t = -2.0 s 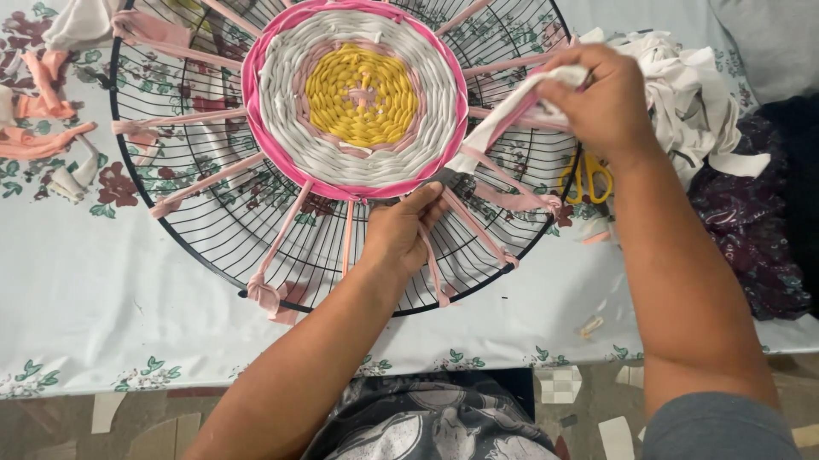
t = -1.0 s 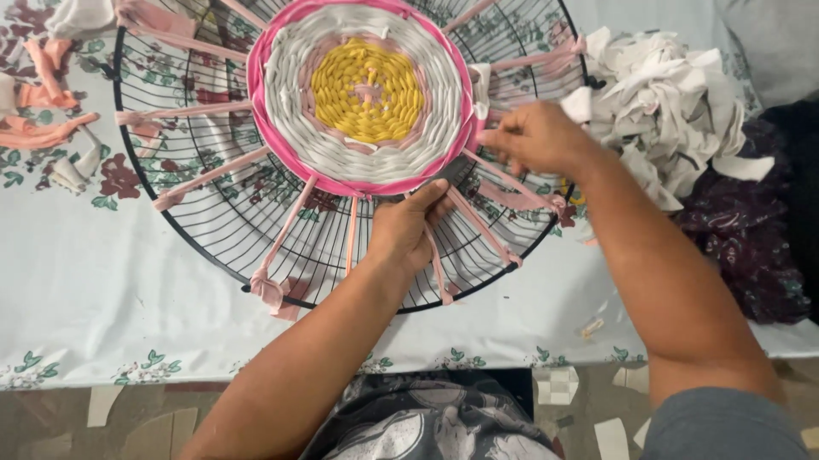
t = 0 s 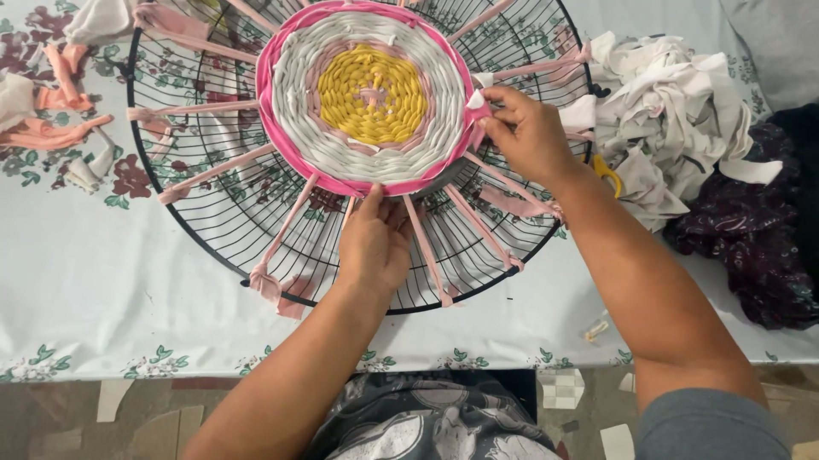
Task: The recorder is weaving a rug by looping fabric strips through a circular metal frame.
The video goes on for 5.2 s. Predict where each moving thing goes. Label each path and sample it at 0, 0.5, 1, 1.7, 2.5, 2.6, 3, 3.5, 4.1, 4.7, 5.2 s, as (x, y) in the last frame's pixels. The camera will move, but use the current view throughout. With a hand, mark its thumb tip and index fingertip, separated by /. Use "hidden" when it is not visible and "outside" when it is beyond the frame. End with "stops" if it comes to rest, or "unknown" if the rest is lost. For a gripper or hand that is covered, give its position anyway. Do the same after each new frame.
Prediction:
round black wire frame with woven rug: (366, 103) (375, 100) (389, 95) (389, 96) (386, 92) (388, 95) (384, 94) stops
long knotted pink, white and grey fabric strip: (480, 112) (476, 167) (460, 182) (447, 182) (452, 173) (457, 177) (458, 176) (461, 175) (457, 182) (463, 178) (512, 136)
left hand: (377, 178)/(386, 190) (336, 164)/(340, 172) (331, 142)/(304, 123) (420, 179)/(418, 190) (433, 176)/(417, 187) (433, 176)/(422, 187) (437, 179)/(427, 187) (443, 180)/(429, 188) (447, 181)/(434, 190) (447, 177)/(431, 186) (433, 181)/(431, 181)
right hand: (482, 122)/(478, 94) (478, 172)/(474, 133) (456, 180)/(470, 134) (456, 171)/(465, 136) (458, 172)/(454, 168) (468, 168)/(462, 166) (471, 166)/(470, 162) (472, 164)/(477, 172) (462, 174)/(475, 181) (471, 207)/(475, 197) (554, 117)/(553, 101)

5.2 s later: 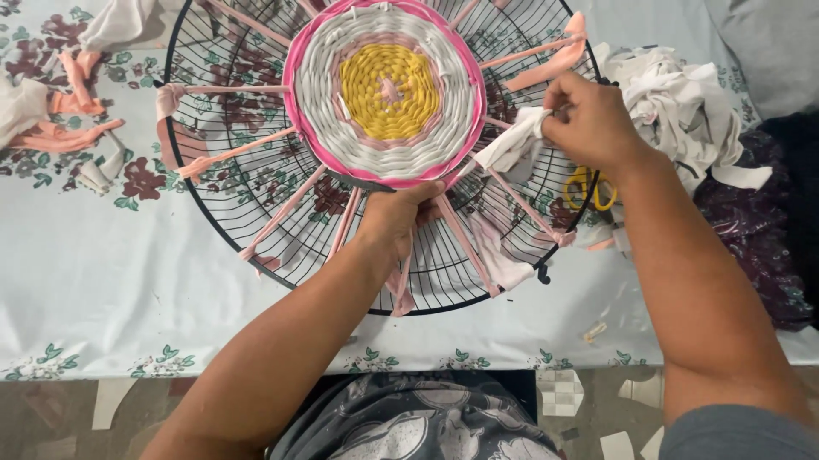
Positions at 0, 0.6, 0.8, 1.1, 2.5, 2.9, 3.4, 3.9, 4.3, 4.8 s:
round black wire frame with woven rug: (388, 98) (387, 102) (384, 102) (383, 101) (388, 100) (389, 101) (389, 101) (389, 101) (405, 112) (406, 122)
long knotted pink, white and grey fabric strip: (511, 143) (526, 137) (587, 115) (579, 109) (507, 139) (494, 169) (496, 176) (502, 177) (523, 206) (472, 211)
left hand: (434, 187)/(432, 186) (434, 187)/(432, 186) (435, 188)/(433, 187) (439, 187)/(426, 194) (442, 188)/(423, 192) (439, 189)/(423, 195) (441, 188)/(424, 193) (441, 188)/(425, 192) (418, 219)/(410, 201) (408, 220)/(401, 207)
right hand: (551, 126)/(550, 110) (576, 101)/(557, 95) (666, 133)/(656, 122) (689, 39)/(678, 45) (516, 135)/(519, 138) (506, 172)/(503, 158) (512, 182)/(505, 169) (492, 188)/(489, 173) (479, 248)/(484, 241) (485, 209)/(479, 205)

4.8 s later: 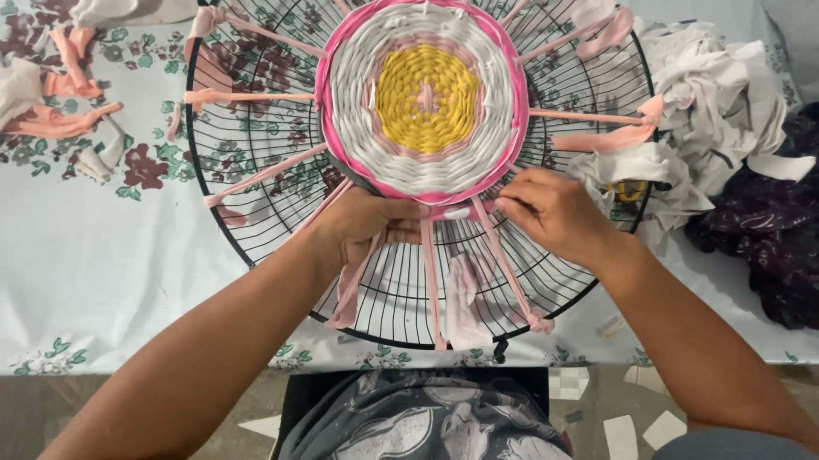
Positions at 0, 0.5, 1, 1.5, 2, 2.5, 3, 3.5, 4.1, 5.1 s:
round black wire frame with woven rug: (424, 110) (425, 110) (427, 110) (423, 110) (424, 111) (419, 112) (416, 104) (417, 93) stops
long knotted pink, white and grey fabric strip: (493, 207) (503, 206) (515, 189) (505, 190) (506, 188) (510, 183) (488, 205) (473, 233) (490, 218) (531, 222)
left hand: (424, 214)/(417, 199) (400, 232)/(381, 227) (457, 213)/(458, 211) (449, 220)/(450, 220) (383, 223)/(388, 215) (385, 214)/(374, 214) (354, 184)/(358, 182) (349, 141)/(349, 122) (450, 174)/(444, 180) (475, 171)/(480, 177)
right hand: (506, 205)/(500, 200) (515, 203)/(516, 206) (530, 178)/(538, 197) (515, 179)/(514, 181) (523, 184)/(520, 182) (526, 176)/(531, 175) (495, 210)/(507, 216) (469, 196)/(465, 189) (490, 180)/(476, 166) (519, 177)/(509, 172)

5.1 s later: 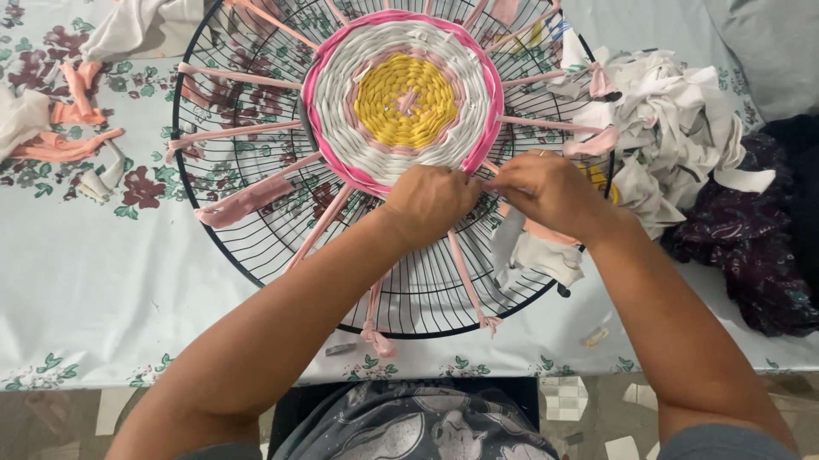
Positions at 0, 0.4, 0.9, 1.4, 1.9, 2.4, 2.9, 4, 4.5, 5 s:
round black wire frame with woven rug: (403, 112) (402, 114) (402, 114) (400, 111) (401, 113) (441, 109) (435, 107) (439, 112) stops
long knotted pink, white and grey fabric strip: (512, 234) (513, 241) (506, 236) (490, 208) (496, 201) (430, 227) (607, 146) (555, 195) (530, 194) (533, 195)
left hand: (458, 187)/(463, 193) (459, 199)/(454, 202) (457, 195)/(458, 201) (457, 194)/(460, 196) (460, 197)/(463, 198) (420, 183)/(418, 184) (405, 180)/(404, 177) (405, 190)/(405, 181) (409, 210)/(403, 199) (415, 189)/(407, 200)
right hand: (499, 191)/(490, 187) (572, 196)/(562, 176) (534, 233)/(524, 224) (502, 197)/(510, 193) (501, 188)/(500, 176) (462, 217)/(452, 209) (753, 100)/(742, 88) (459, 212)/(457, 196) (470, 238)/(470, 241) (465, 244)/(461, 242)

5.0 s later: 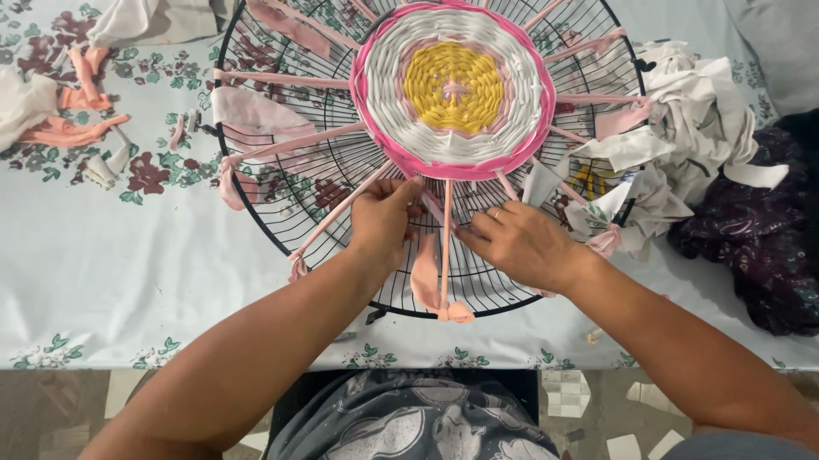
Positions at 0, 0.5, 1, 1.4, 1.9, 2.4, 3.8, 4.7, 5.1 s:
long knotted pink, white and grey fabric strip: (537, 187) (541, 184) (541, 184) (543, 180) (545, 178) (544, 178) (541, 193) (486, 188) (486, 188)
left hand: (418, 180)/(410, 190) (421, 180)/(416, 185) (422, 173)/(416, 181) (425, 180)/(417, 185) (421, 186)/(408, 188) (429, 190)/(420, 183) (421, 184)/(414, 183) (425, 187)/(419, 189) (437, 187)/(427, 185)
right hand: (467, 235)/(463, 233) (472, 222)/(479, 223) (479, 228)/(483, 229) (484, 220)/(478, 198) (472, 215)/(483, 213) (469, 217)/(473, 205) (461, 234)/(476, 233) (491, 194)/(485, 189) (493, 191)/(490, 191)

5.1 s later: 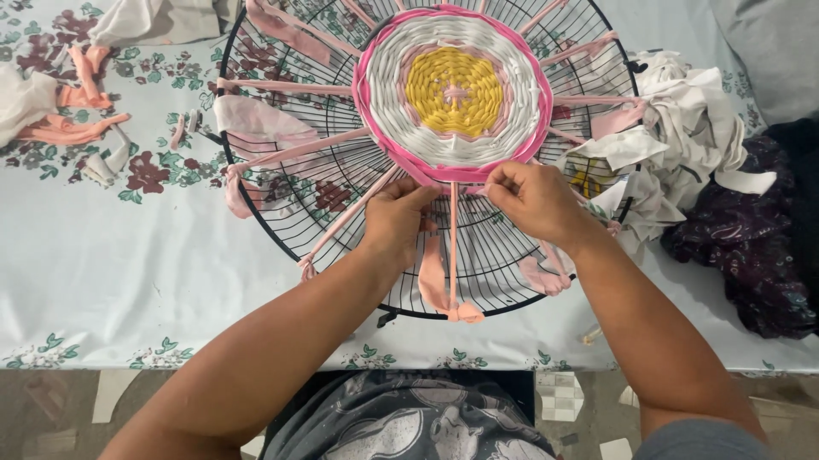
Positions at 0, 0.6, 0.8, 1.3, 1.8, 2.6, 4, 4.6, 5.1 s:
long knotted pink, white and grey fabric strip: (486, 190) (487, 183) (489, 182) (484, 199) (477, 219) (534, 207) (452, 221) (469, 224) (587, 141)
left hand: (438, 188)/(428, 187) (462, 181)/(456, 191) (452, 179)/(448, 191) (405, 166)/(400, 175) (441, 214)/(439, 208) (432, 189)/(434, 202) (439, 190)/(437, 203) (441, 192)/(439, 203) (434, 190)/(438, 203)
right hand: (493, 193)/(490, 193) (491, 182)/(494, 182) (497, 184)/(497, 182) (490, 197)/(483, 190) (467, 201)/(463, 197) (558, 225)/(544, 195) (478, 221)/(473, 209) (485, 222)/(478, 203) (660, 110)/(659, 97)

